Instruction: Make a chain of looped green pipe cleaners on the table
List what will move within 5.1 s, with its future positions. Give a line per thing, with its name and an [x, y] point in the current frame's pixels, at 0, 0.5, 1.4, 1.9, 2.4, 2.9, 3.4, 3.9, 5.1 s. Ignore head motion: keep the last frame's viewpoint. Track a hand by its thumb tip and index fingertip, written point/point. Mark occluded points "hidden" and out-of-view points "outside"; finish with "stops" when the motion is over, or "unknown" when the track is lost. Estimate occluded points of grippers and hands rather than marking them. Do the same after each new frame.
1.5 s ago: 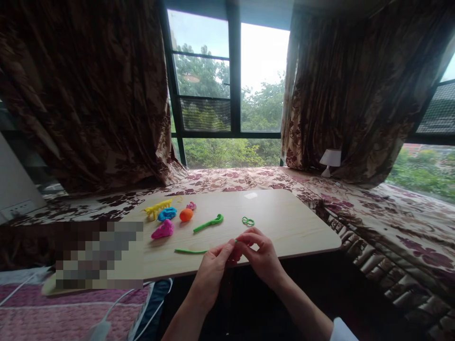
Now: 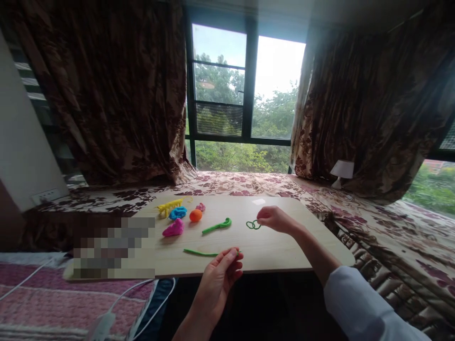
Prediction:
chain of green loops: [253, 224] [242, 233] [258, 227] stops
left hand: [237, 252]/[238, 249] [240, 239]/[241, 238] [247, 251]/[249, 246] [240, 249]/[241, 242] [238, 257]/[237, 242] [245, 262]/[237, 244] [246, 262]/[237, 243] unknown
right hand: [257, 220]/[257, 220] [249, 226]/[244, 226] [248, 261]/[239, 257] [274, 245]/[271, 250] [271, 258]/[264, 246] [269, 273]/[271, 245] [276, 270]/[266, 244] [278, 268]/[269, 243] [286, 273]/[273, 247]

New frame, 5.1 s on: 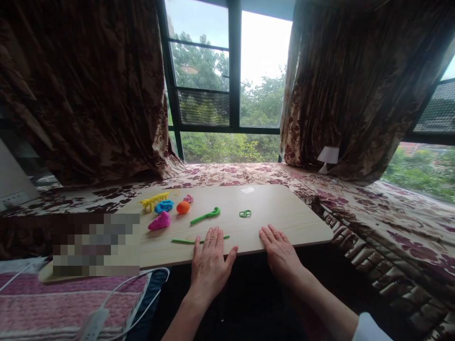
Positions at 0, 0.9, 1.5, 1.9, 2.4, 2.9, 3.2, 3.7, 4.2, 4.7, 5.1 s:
short thin green strand: hidden [260, 234] [254, 238] [249, 241] [246, 241] [247, 245] [247, 247] [245, 240] [247, 247] [244, 243] [245, 248]
right hand: [271, 254]/[259, 232] [273, 254]/[263, 231] [280, 249]/[264, 234] [276, 251]/[261, 231] [259, 257]/[248, 244] [257, 260]/[248, 243] [256, 257]/[249, 243] [257, 253]/[249, 242] [258, 257]/[248, 244] [255, 256]/[247, 243] [257, 261]/[247, 242]

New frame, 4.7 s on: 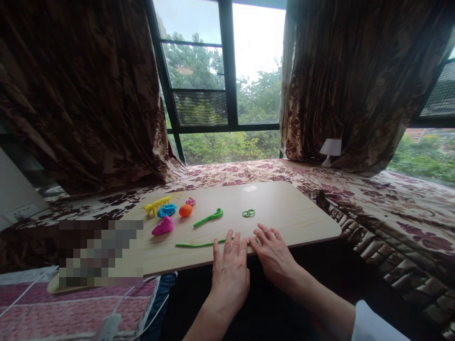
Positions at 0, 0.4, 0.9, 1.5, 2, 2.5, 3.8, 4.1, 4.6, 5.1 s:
left hand: [245, 267]/[250, 241] [250, 272]/[250, 244] [252, 269]/[252, 243] [255, 271]/[254, 243] [254, 270]/[253, 243] [252, 269]/[252, 243] [249, 268]/[248, 244] [252, 267]/[253, 242] stops
right hand: [260, 256]/[251, 243] [263, 261]/[252, 242] [266, 262]/[254, 243] [261, 258]/[253, 244] [261, 259]/[252, 242] [266, 261]/[255, 241] [259, 259]/[251, 244] [262, 261]/[251, 243] [262, 257]/[252, 241] [269, 261]/[255, 245]

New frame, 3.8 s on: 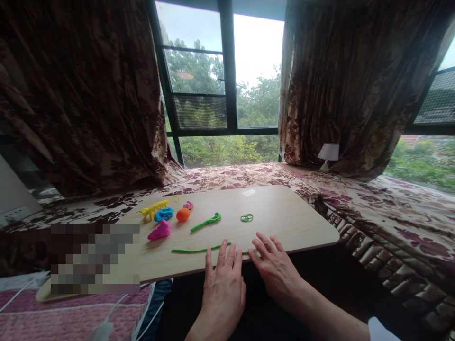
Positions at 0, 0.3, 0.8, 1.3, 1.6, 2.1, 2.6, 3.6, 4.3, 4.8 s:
short thin green strand: [245, 254] [249, 250] [248, 246] [249, 251] [249, 252] [252, 247] [247, 247] [253, 243] [253, 246] [248, 250]
left hand: [246, 273]/[245, 248] [249, 272]/[250, 247] [250, 270]/[250, 245] [250, 274]/[251, 248] [250, 272]/[251, 248] [252, 270]/[251, 244] [240, 271]/[242, 246] [248, 266]/[252, 242] [245, 269]/[251, 244] [242, 272]/[249, 247]
right hand: [256, 264]/[248, 249] [259, 266]/[248, 248] [260, 262]/[249, 246] [267, 266]/[252, 249] [263, 262]/[252, 247] [274, 258]/[258, 242] [269, 260]/[258, 244] [273, 260]/[262, 238] [283, 262]/[266, 238] [267, 272]/[252, 249]

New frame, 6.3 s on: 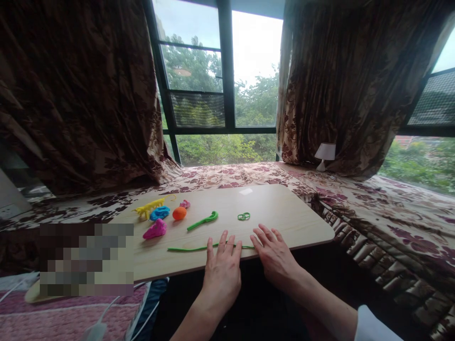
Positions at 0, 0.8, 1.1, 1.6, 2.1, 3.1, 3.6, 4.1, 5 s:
chain of green loops: [244, 217] [244, 217] [244, 217] [244, 217] [244, 217] [244, 217] [244, 217] [244, 217] [234, 217]
short thin green strand: [245, 247] [244, 245] [244, 238] [240, 245] [236, 259] [236, 262] [237, 262] [234, 244] [227, 250]
left hand: [236, 261]/[244, 242] [234, 246]/[238, 253] [234, 244]/[236, 243] [221, 245]/[222, 237] [231, 249]/[229, 240] [232, 250]/[235, 248] [236, 252]/[238, 249] [226, 239]/[228, 235] [220, 237]/[220, 233]
right hand: [263, 257]/[251, 237] [258, 244]/[257, 246] [259, 239]/[255, 238] [255, 246]/[251, 244] [248, 250]/[242, 246] [245, 249]/[241, 243] [245, 249]/[240, 249] [255, 217]/[250, 218] [240, 210]/[239, 211]

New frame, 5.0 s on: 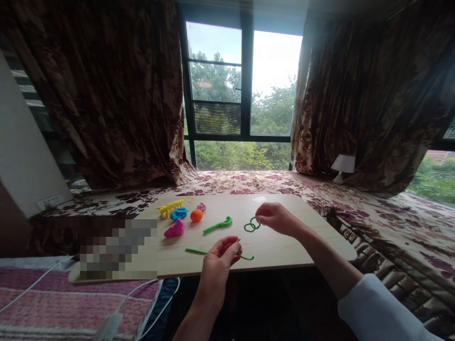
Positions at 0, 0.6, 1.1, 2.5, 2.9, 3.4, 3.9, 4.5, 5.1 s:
chain of green loops: [252, 225] [243, 237] [245, 238] [246, 249] [249, 252] [240, 241] [249, 269] [250, 272] [255, 267]
left hand: [239, 243]/[238, 239] [240, 243]/[237, 238] [240, 244]/[237, 239] [242, 245]/[243, 236] [247, 248]/[247, 244] [233, 244]/[231, 239] [245, 250]/[245, 249] [247, 253]/[247, 250] [247, 253]/[248, 252]
right hand: [258, 219]/[257, 219] [251, 228]/[249, 229] [251, 230]/[248, 231] [249, 245]/[247, 247] [249, 243]/[246, 246] [254, 262]/[249, 251] [258, 247]/[254, 245] stops

